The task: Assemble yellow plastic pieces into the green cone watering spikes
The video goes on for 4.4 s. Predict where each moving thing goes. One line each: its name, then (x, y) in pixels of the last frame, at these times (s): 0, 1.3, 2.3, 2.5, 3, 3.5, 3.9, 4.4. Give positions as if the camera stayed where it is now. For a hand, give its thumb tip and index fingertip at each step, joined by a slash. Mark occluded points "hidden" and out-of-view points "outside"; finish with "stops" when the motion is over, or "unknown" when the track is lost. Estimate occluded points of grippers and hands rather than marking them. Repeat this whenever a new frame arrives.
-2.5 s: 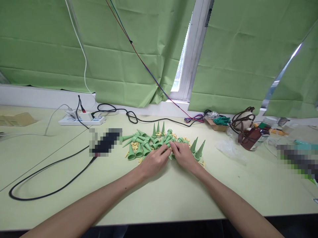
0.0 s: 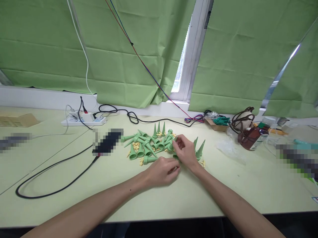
green cone watering spike: (171, 146) (164, 147) (158, 134) (158, 134) (160, 135) (159, 135) (159, 135) (160, 131)
right hand: (174, 141)/(175, 143) (169, 140)/(168, 142) (161, 128)/(160, 130) (161, 128)/(160, 131) (163, 128)/(162, 131) stops

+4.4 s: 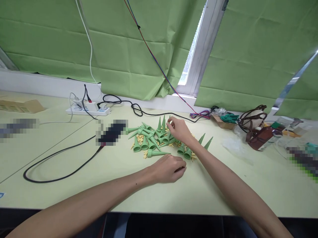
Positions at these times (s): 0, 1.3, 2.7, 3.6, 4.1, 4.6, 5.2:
green cone watering spike: hidden (165, 138) (165, 131) (169, 137) stops
left hand: (183, 168)/(179, 174) (183, 167)/(180, 174) (170, 134)/(166, 138) (175, 141)/(169, 145) (172, 140)/(170, 143) (171, 140)/(170, 140) (170, 140)/(167, 140)
right hand: (168, 124)/(167, 124) (169, 140)/(167, 141) (174, 141)/(171, 139) (175, 147)/(173, 149) (172, 147)/(171, 147) (172, 146)/(172, 150) (174, 140)/(173, 143)

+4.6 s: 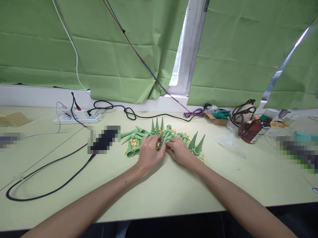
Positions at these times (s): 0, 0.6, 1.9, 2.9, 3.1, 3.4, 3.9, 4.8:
left hand: (164, 142)/(163, 143) (164, 142)/(161, 142) (167, 145)/(167, 144) (165, 143)/(168, 142) (165, 143)/(169, 143) (164, 143)/(168, 140) (165, 143)/(169, 140) (164, 140)/(163, 141)
right hand: (167, 148)/(167, 151) (168, 141)/(167, 145) (172, 136)/(172, 139) (172, 136)/(170, 138) (171, 137)/(170, 141) (171, 137)/(170, 142) (171, 137)/(173, 145) (172, 137)/(173, 144)

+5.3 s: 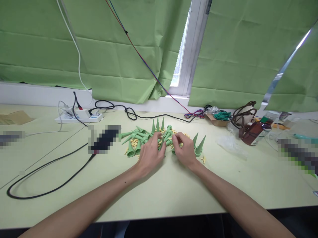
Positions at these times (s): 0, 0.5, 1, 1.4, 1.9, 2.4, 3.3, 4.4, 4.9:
green cone watering spike: (160, 144) (162, 145) (158, 138) (159, 138) (160, 139) (164, 142) (167, 140) (169, 142) (168, 137)
left hand: (165, 142)/(163, 136) (166, 145)/(164, 148) (164, 137)/(161, 142) (164, 138)/(161, 141) (166, 140)/(164, 141) (168, 146)/(168, 142) (163, 138)/(163, 150) (169, 144)/(166, 147) (169, 145)/(167, 146)

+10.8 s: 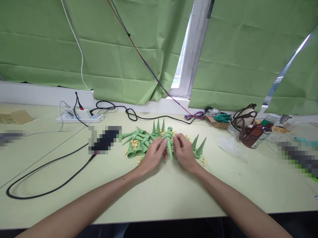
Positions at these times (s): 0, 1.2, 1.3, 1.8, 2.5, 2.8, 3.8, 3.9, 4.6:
green cone watering spike: (169, 147) (168, 143) (168, 143) (166, 142) (164, 142) (164, 142) (168, 143) stops
left hand: (167, 140)/(166, 152) (167, 146)/(171, 142) (166, 146)/(171, 142) (166, 146)/(163, 144) (161, 136)/(166, 146) (163, 138)/(165, 148) (170, 148)/(172, 147) (169, 147)/(172, 145) (166, 141)/(165, 146)
right hand: (174, 138)/(174, 144) (173, 139)/(173, 146) (173, 139)/(174, 146) (172, 139)/(172, 146) (170, 141)/(169, 145) (170, 140)/(170, 145) (173, 139)/(178, 149) (174, 139)/(178, 148) (175, 137)/(176, 145)

